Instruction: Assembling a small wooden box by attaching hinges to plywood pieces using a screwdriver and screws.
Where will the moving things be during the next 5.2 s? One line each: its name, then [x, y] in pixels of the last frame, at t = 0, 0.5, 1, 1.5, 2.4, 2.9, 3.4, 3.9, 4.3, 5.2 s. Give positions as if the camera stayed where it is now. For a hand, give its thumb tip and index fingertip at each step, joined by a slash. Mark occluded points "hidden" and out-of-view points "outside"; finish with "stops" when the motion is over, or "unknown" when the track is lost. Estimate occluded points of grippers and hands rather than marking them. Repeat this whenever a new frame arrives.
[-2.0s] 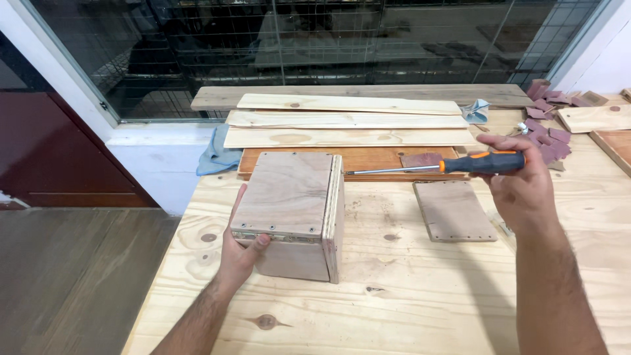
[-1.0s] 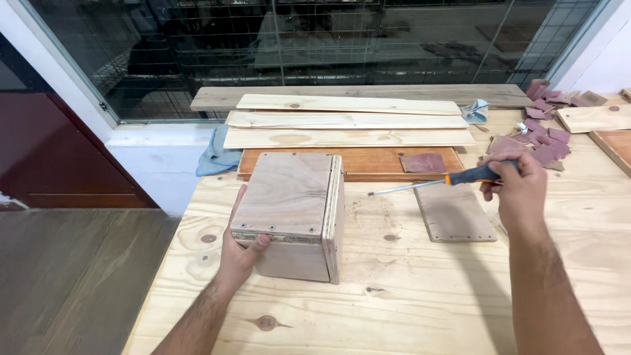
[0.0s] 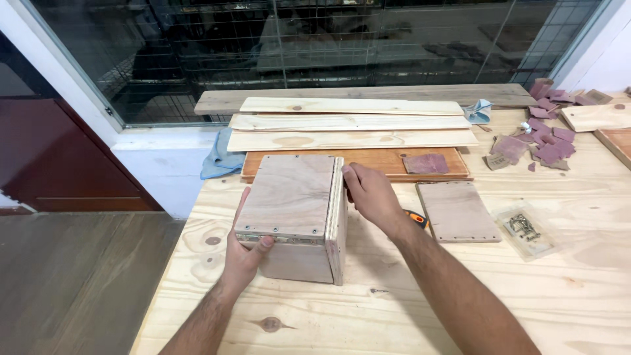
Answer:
small plywood box: [294, 215] [296, 212] [309, 212] [344, 202] [355, 208] stops
orange and black screwdriver: [414, 218] [414, 218] [397, 210] [424, 205] [463, 138] [423, 141] [405, 137] [408, 139] [412, 141] [408, 136]
small metal screw: [346, 174] [462, 199] hidden hidden hidden hidden hidden hidden hidden hidden
small metal screw: [314, 232] [314, 232] [314, 232] [314, 232] [314, 232] [387, 212] stops
left hand: [274, 230]/[262, 203] [276, 235]/[254, 195] [293, 240]/[259, 193] [328, 222]/[292, 173] [343, 224]/[306, 179] stops
right hand: [349, 166]/[348, 187] [466, 199]/[466, 197] [420, 227]/[429, 208] [433, 207]/[438, 193] [501, 56]/[498, 30] [440, 62]/[450, 18] [427, 62]/[401, 21] [417, 72]/[403, 24] [394, 79]/[418, 37] [399, 81]/[393, 35]

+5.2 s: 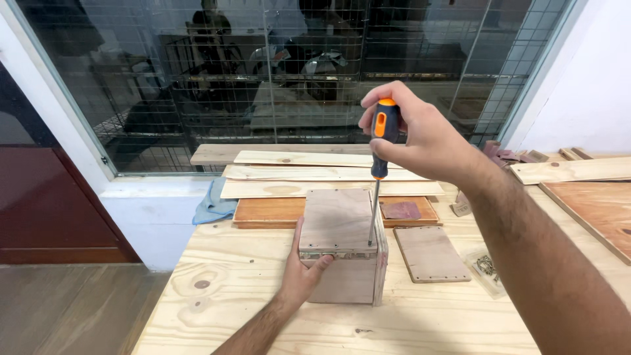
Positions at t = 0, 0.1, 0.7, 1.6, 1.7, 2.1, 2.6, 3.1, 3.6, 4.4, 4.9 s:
orange and black screwdriver: [380, 170] [379, 168] [384, 168] [386, 170] [387, 170] [389, 169] [383, 171] [389, 169] [383, 170] [395, 169] [423, 160]
small metal screw: [370, 244] [370, 243] [369, 242] [370, 242] [371, 242] [371, 242] [370, 241] [371, 241] [372, 240] [373, 242] [291, 231]
left hand: [333, 256]/[299, 218] [332, 256]/[299, 218] [332, 256]/[299, 218] [333, 256]/[299, 218] [333, 257]/[299, 218] [331, 256]/[299, 218] [332, 257]/[299, 218] [332, 257]/[300, 217] [334, 258]/[299, 219] [376, 246]/[371, 246] [311, 220]/[315, 217]
right hand: [375, 140]/[369, 111] [379, 136]/[369, 116] [390, 131]/[371, 114] [384, 129]/[376, 117] [397, 128]/[373, 115] [380, 121]/[389, 124] [386, 131]/[376, 125] [383, 120]/[386, 116] [388, 145]/[368, 124] [387, 141]/[394, 117] [437, 107]/[451, 92]

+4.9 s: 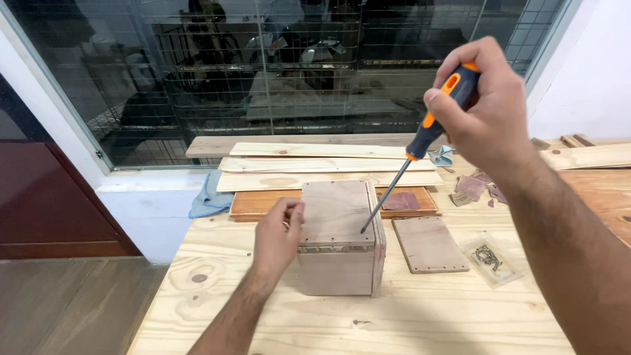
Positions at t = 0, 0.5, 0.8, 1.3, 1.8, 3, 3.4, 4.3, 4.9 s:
orange and black screwdriver: [416, 150] [363, 168] [360, 168] [343, 173] [345, 171] [345, 170] [347, 171] [343, 169] [343, 168]
left hand: [305, 213]/[309, 209] [296, 225]/[307, 232] [292, 226]/[305, 231] [288, 227]/[295, 228] [296, 225]/[306, 224] [298, 222]/[306, 225] [304, 224]/[309, 223] [310, 228]/[315, 227] [311, 229]/[316, 227]
right hand: [431, 94]/[445, 77] [367, 121]/[380, 109] [360, 123]/[371, 109] [341, 137]/[345, 121] [324, 132]/[347, 125] [335, 138]/[335, 123] [342, 126]/[341, 120] [343, 131]/[336, 123] [348, 129]/[335, 125]

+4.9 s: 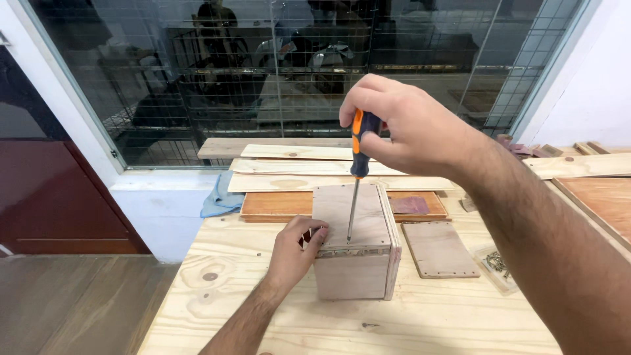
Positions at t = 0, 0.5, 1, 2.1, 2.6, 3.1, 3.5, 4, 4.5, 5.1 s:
orange and black screwdriver: [359, 170] [365, 170] [362, 169] [385, 149] [347, 174] [349, 177] [349, 178] [346, 177] [341, 183] [353, 176]
small metal screw: [324, 243] [324, 243] [324, 243] [324, 243] [324, 243] [335, 244] stops
left hand: [323, 230]/[328, 228] [343, 242]/[344, 237] [349, 244]/[347, 240] [297, 213]/[301, 213] [316, 244]/[309, 253] [339, 254]/[321, 252] [341, 254]/[318, 254] [341, 254]/[318, 254] [342, 256]/[323, 248] [341, 256]/[323, 245]
right hand: [365, 131]/[352, 127] [349, 137]/[359, 119] [355, 141]/[352, 125] [396, 84]/[406, 57] [346, 125]/[346, 114] [347, 128]/[346, 119] [348, 130]/[346, 122] [331, 129]/[347, 128] [335, 151]/[341, 143] [337, 140]/[362, 135]

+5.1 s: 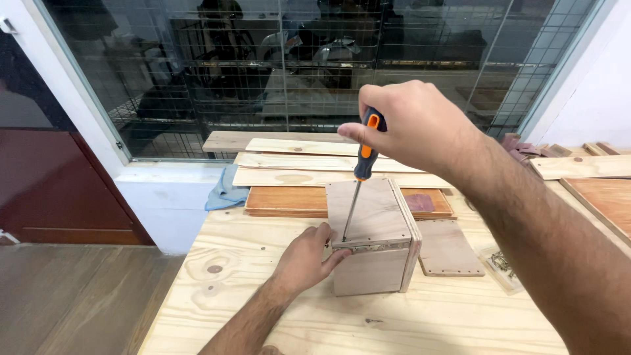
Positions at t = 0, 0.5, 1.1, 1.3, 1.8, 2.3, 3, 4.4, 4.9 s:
orange and black screwdriver: [363, 172] [357, 172] [357, 172] [363, 171] [360, 169] [362, 170] [367, 167] [362, 164] [448, 138]
small metal screw: [344, 240] [344, 238] [344, 239] [344, 237] [344, 237] [345, 237] [345, 236] [343, 235] [325, 239]
left hand: [347, 252]/[329, 241] [347, 252]/[327, 242] [348, 252]/[328, 242] [348, 251]/[328, 241] [347, 252]/[329, 241] [347, 252]/[329, 241] [348, 252]/[330, 241] [345, 241]/[343, 237] [341, 234]/[339, 238]
right hand: [349, 135]/[373, 131] [362, 141]/[351, 134] [368, 143]/[353, 132] [359, 128]/[361, 126] [365, 134]/[355, 128] [373, 136]/[355, 122] [360, 133]/[360, 125] [375, 134]/[353, 127] [480, 111]/[488, 111]

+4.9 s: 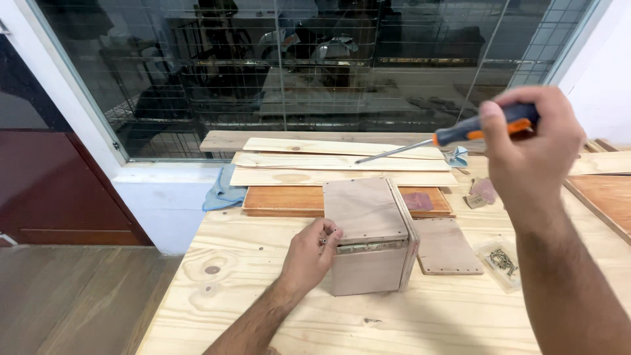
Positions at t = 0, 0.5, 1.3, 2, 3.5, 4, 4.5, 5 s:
small plywood box: [369, 234] [369, 234] [369, 234] [369, 234] [357, 245] [384, 248] [372, 235] [374, 231]
orange and black screwdriver: [446, 137] [464, 232] [429, 260] [429, 260] [436, 279] [469, 263] [418, 210] [466, 183]
left hand: [339, 234]/[338, 238] [341, 233]/[330, 242] [426, 304]/[421, 304] [412, 321]/[412, 304] [317, 247]/[306, 245] [337, 252]/[329, 224] [355, 250]/[339, 230] [369, 253]/[361, 227]
right hand: [478, 109]/[486, 110] [495, 236]/[502, 242] [434, 291]/[416, 302] [506, 253]/[497, 258] [427, 306]/[423, 299] [445, 279]/[444, 275] [416, 225]/[412, 228] [481, 204]/[499, 183]

